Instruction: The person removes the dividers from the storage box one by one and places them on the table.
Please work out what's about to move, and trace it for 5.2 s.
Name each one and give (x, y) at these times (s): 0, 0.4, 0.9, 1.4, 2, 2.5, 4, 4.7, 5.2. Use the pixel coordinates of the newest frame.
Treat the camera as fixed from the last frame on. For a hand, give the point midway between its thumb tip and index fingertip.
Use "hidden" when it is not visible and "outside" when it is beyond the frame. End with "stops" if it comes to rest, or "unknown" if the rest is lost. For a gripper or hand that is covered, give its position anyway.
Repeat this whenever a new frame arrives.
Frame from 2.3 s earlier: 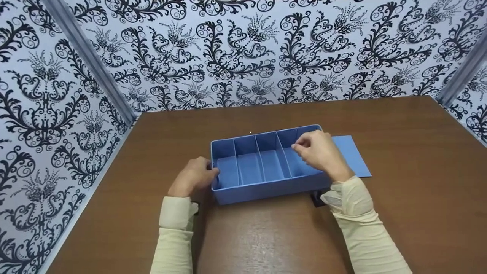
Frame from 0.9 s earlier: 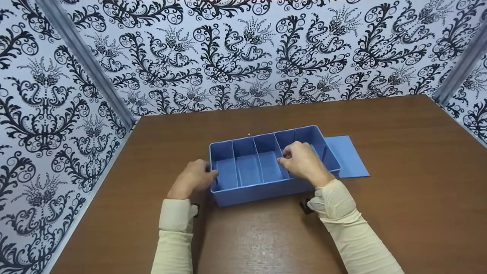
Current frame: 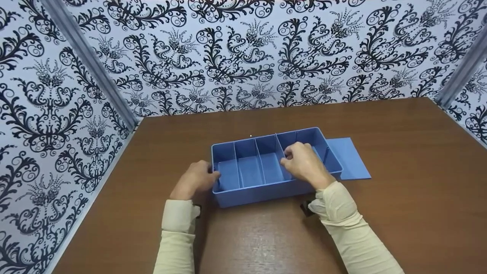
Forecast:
blue plastic divider: (283, 158) (283, 158) (283, 157) (283, 156) (283, 154) (283, 153) (285, 150) stops
right hand: (284, 163) (285, 162) (284, 161) (286, 160) (284, 155) (284, 152) (286, 147) (288, 145) (289, 144)

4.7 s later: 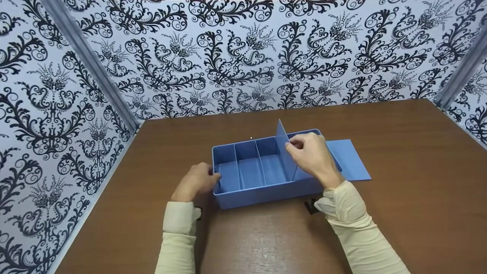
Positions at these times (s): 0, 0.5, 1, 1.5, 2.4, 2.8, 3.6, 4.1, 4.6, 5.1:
blue plastic divider: (286, 151) (287, 150) (289, 148) (291, 146) (303, 142) (323, 138) (356, 139) (371, 137) (376, 141) (375, 143)
right hand: (287, 147) (289, 146) (292, 142) (293, 140) (307, 135) (327, 131) (362, 132) (378, 132) (382, 135) (382, 138)

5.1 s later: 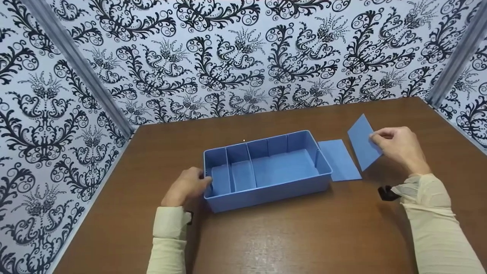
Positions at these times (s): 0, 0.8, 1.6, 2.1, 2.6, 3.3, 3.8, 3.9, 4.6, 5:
blue plastic divider: (364, 142) (366, 146) (366, 148) (365, 149) (365, 150) (366, 152) (366, 154) (367, 154) (365, 158) (365, 158)
right hand: (371, 137) (373, 141) (373, 143) (373, 144) (375, 146) (379, 151) (381, 155) stops

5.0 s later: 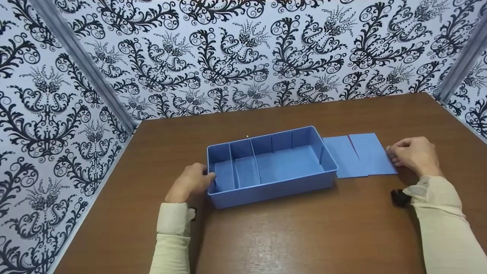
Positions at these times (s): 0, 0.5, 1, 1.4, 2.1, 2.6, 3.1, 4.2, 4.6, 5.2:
right hand: (390, 152) (379, 142) (347, 141) (310, 145) (259, 159) (254, 167) (254, 170) (255, 172) stops

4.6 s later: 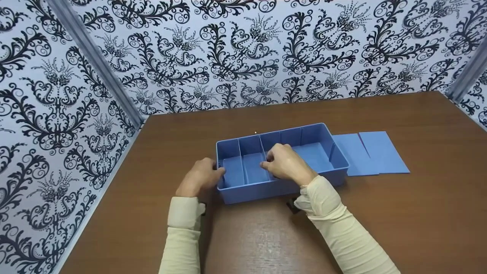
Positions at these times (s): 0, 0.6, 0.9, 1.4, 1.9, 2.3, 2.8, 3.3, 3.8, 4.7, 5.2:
right hand: (266, 170) (266, 170) (267, 170) (266, 168) (266, 167) (267, 166) (267, 165) (267, 163) (265, 162) (265, 159) (266, 158)

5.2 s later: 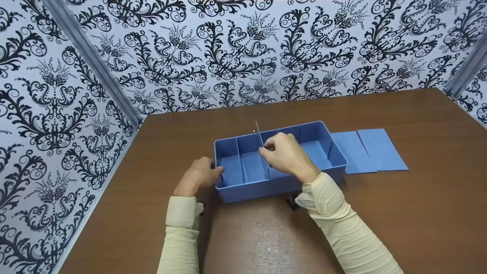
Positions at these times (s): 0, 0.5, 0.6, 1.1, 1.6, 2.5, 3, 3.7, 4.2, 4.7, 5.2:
blue plastic divider: (263, 150) (264, 148) (264, 148) (265, 147) (265, 146) (267, 143) (288, 136) (315, 128) (333, 126) (351, 128) (379, 124)
right hand: (264, 156) (263, 154) (264, 153) (264, 150) (267, 147) (272, 140) (292, 132) (321, 125) (341, 122) (359, 123) (388, 120)

